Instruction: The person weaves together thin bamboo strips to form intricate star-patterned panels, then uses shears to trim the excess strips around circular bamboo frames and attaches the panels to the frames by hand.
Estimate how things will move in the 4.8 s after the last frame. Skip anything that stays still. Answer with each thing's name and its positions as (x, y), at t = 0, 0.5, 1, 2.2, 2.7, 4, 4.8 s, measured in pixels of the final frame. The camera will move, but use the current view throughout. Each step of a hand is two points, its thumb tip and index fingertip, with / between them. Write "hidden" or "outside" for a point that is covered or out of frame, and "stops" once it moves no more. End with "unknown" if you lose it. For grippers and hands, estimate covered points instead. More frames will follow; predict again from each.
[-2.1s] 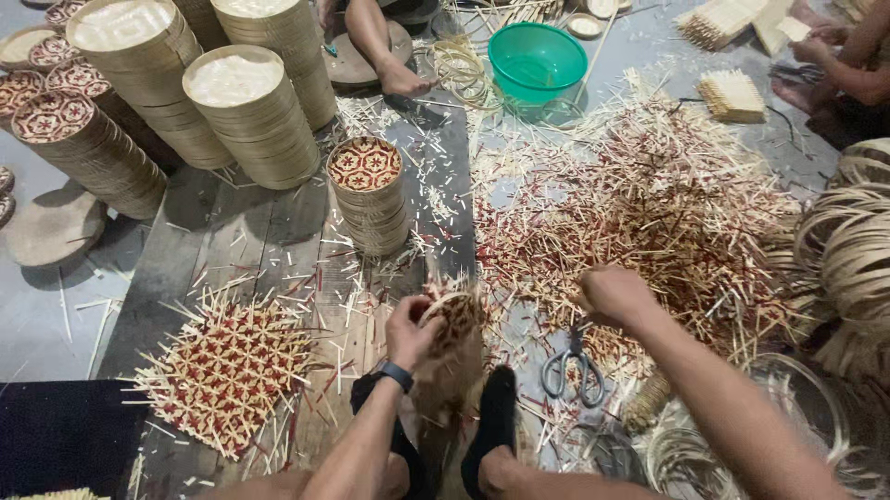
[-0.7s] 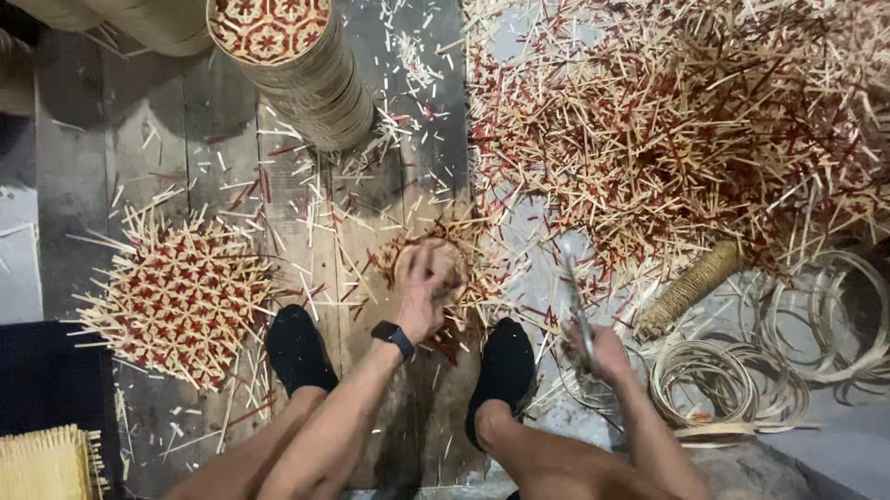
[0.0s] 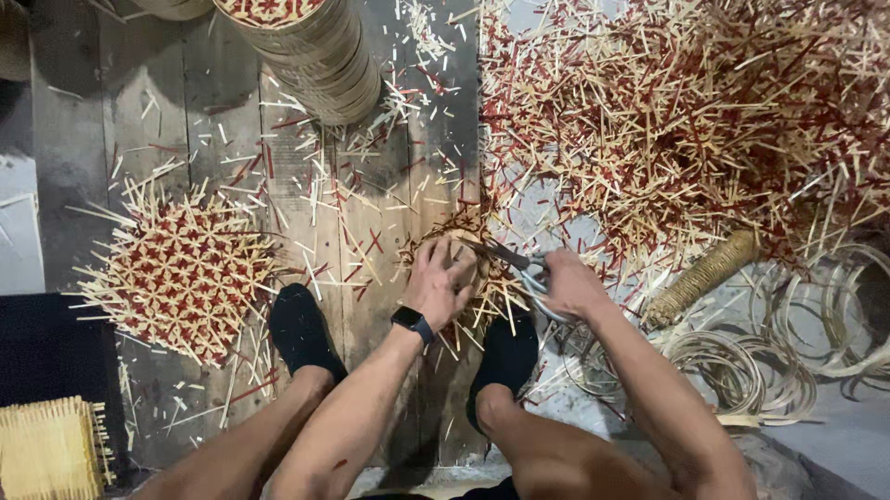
left hand: (464, 289)/(469, 253) (466, 288)/(443, 243) (461, 291)/(445, 244) (456, 285)/(440, 246) (454, 288)/(436, 243) (456, 280)/(416, 240) (456, 294)/(439, 247)
right hand: (533, 289)/(543, 266) (525, 275)/(551, 260) (522, 274)/(546, 262) (538, 270)/(553, 260) (523, 270)/(547, 260) (514, 278)/(547, 278) (525, 280)/(541, 273)

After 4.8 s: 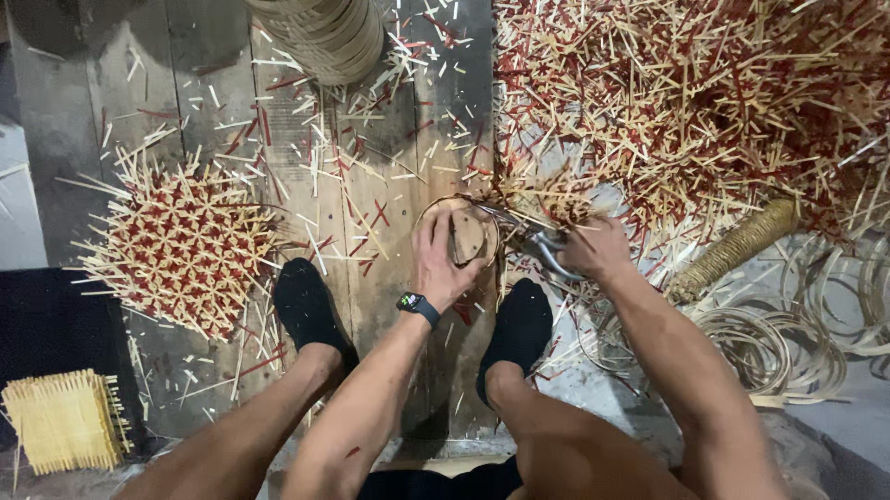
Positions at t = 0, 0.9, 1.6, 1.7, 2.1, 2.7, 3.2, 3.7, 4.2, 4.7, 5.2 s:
grey-handled shears: (540, 243) (547, 235) (608, 219) stops
round star-patterned woven lid: (458, 236) (455, 243) (469, 244) (469, 244) (462, 245) (461, 243) (460, 242) (469, 236) (463, 234) (456, 232) (392, 227)
round wooden mold: (459, 236) (456, 243) (468, 250) (468, 251) (464, 248) (461, 241) (464, 242) (473, 250) (467, 249) (464, 252) (461, 240)
left hand: (474, 262)/(457, 211) (446, 278)/(476, 231) (468, 205)/(460, 199) (467, 204)/(458, 200) (431, 234)/(425, 226) (431, 251)/(438, 247) (432, 252)/(429, 233) (456, 221)/(456, 212) (442, 217)/(447, 215) (436, 214)/(445, 215) (340, 195)/(360, 203)
right hand: (546, 248)/(563, 240) (560, 235)/(575, 226) (496, 235)/(501, 240) (495, 233)/(499, 239) (499, 251)/(497, 247) (494, 262)/(497, 268) (494, 260)/(497, 272) (455, 268)/(490, 229) (451, 271)/(484, 230) (448, 279)/(481, 228) (464, 264)/(477, 215)

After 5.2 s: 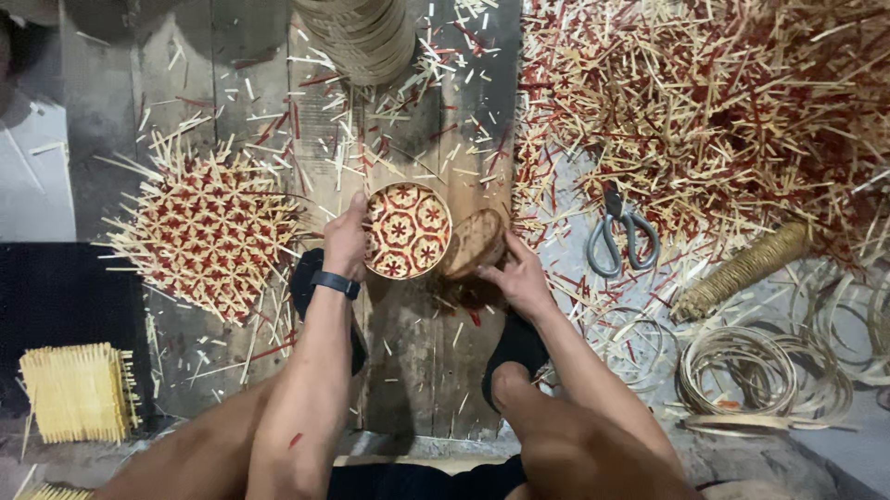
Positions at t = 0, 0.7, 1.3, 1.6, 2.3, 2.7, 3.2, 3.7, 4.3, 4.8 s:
round star-patterned woven lid: (406, 231) (447, 250) (448, 253) (461, 243) outside outside outside outside stops
square star-patterned woven panel: (209, 229) (209, 229) (209, 229) (209, 229) (209, 229) (209, 229) (209, 229) (209, 229) (183, 198) (200, 174)
left hand: (359, 195)/(377, 205) (418, 201)/(420, 211) (410, 241)/(405, 232) (460, 271)/(454, 244) outside outside outside (310, 219)/(259, 145) (255, 234)/(246, 216) (245, 199)/(241, 194)
right hand: (477, 268)/(492, 221) (503, 246)/(507, 235) (491, 254)/(492, 250) (498, 265)/(500, 263) (513, 283)/(517, 283) (514, 280)/(516, 278) (512, 279)/(516, 277) (508, 278)/(511, 277) stops

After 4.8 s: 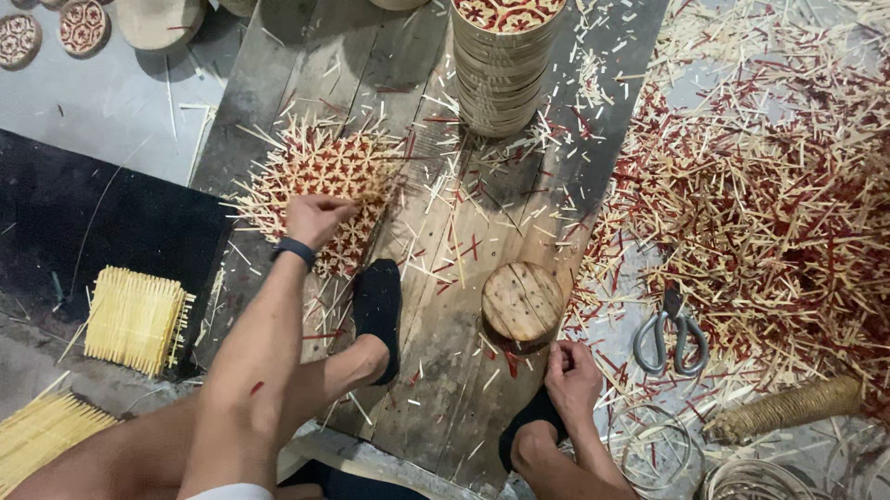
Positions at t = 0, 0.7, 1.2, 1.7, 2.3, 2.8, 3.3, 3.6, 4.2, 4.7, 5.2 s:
square star-patterned woven panel: (331, 178) (549, 293) (542, 302) (539, 301) (535, 291) (540, 291) (530, 283) (547, 280) (546, 281) (539, 276) (528, 284)
bunch of bamboo hoops: (758, 485) (758, 485) (758, 485) (758, 485) (758, 485) (758, 485) (758, 485) (758, 485) outside (855, 455) (807, 446)
left hand: (353, 208)/(350, 202) (563, 362)/(566, 347) (488, 294)/(481, 284) (486, 296)/(479, 288) (491, 294)/(475, 275) (498, 329)/(528, 297) (500, 326)/(526, 291) (504, 317)/(529, 291) (527, 316)/(540, 282) (513, 307)/(523, 277) (525, 305)/(531, 277)
right hand: (555, 345)/(559, 346) (560, 345)/(558, 334) (569, 312)/(589, 302) (561, 320)/(568, 319) (561, 308)/(565, 304) (560, 306)/(564, 304) (558, 303)/(564, 303) (619, 320)/(628, 318) outside outside (699, 465)/(702, 474)

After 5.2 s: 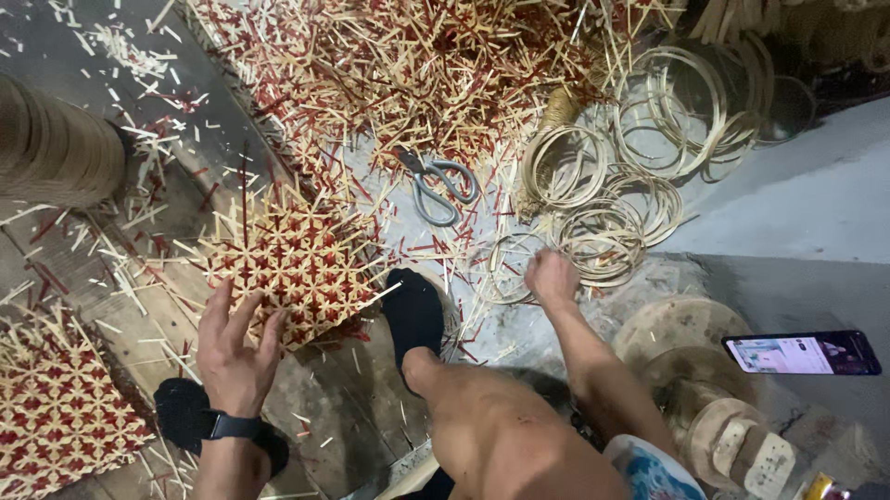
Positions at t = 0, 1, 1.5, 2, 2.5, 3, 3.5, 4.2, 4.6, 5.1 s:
square star-patterned woven panel: (289, 269) (289, 269) (289, 269) (289, 269) (289, 269) (289, 269) (289, 269) (289, 269) (311, 272) (317, 277)
single bamboo hoop: (567, 271) (347, 358) (277, 320) (285, 331) (304, 287) (305, 287) (313, 284) (317, 292) (322, 278) (323, 282)
left hand: (280, 314)/(256, 291) (182, 293)/(235, 328) (170, 308)/(192, 313) (185, 305)/(203, 324) (250, 312)/(239, 307) (259, 308)/(246, 305) (268, 306)/(254, 306) (270, 311)/(261, 312) (285, 264)/(278, 251) (282, 250)/(284, 248)
right hand: (529, 255)/(536, 258) (240, 331)/(238, 321) (262, 258)/(263, 282) (261, 265)/(285, 295) (324, 262)/(324, 253) (326, 261)/(329, 251) (331, 259)/(335, 250) (335, 266)/(337, 256) (324, 318)/(341, 336) (334, 268)/(345, 271)

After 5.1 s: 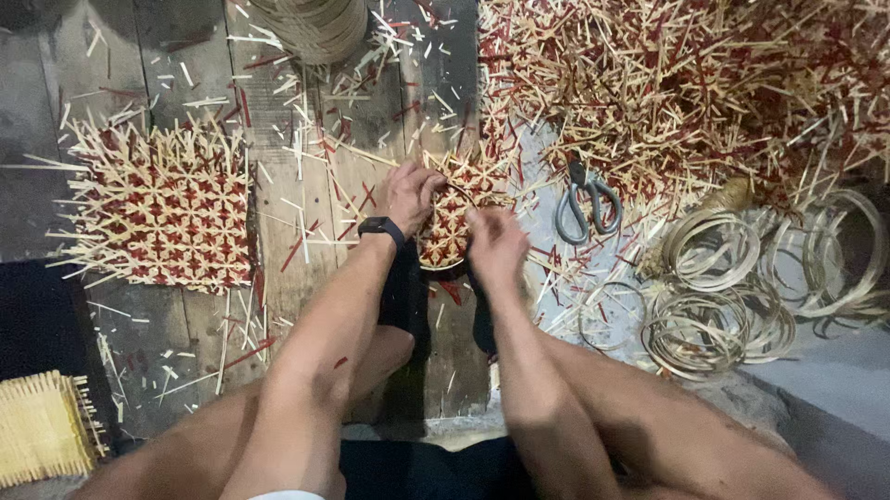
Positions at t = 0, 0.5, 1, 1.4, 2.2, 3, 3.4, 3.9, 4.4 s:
grey-handled shears: (585, 201) (585, 201) (585, 201) (585, 201) (582, 212) (588, 301) (612, 224) (626, 285) (701, 191)
round wooden mold: hidden hidden hidden hidden (454, 215) (443, 197) stops
square star-patterned woven panel: (448, 219) (443, 218) (431, 228) (438, 220) (451, 190) (445, 165) stops
single bamboo hoop: (444, 226) (441, 225) (431, 233) (438, 227) (450, 214) (441, 200) stops
left hand: (438, 179)/(437, 178) (438, 176)/(427, 176) (396, 205)/(389, 208) (399, 205)/(390, 204) (466, 265)/(472, 246) (462, 227)/(445, 176) (463, 229)/(447, 177) (457, 226)/(448, 175) (456, 234)/(448, 179)
right hand: (470, 220)/(474, 228) (468, 190)/(478, 198) (407, 184)/(428, 192) (474, 143)/(478, 142) (578, 238)/(605, 216) (567, 301)/(584, 301) (620, 238)/(633, 240) (612, 301)/(630, 298) (704, 193)/(714, 203)

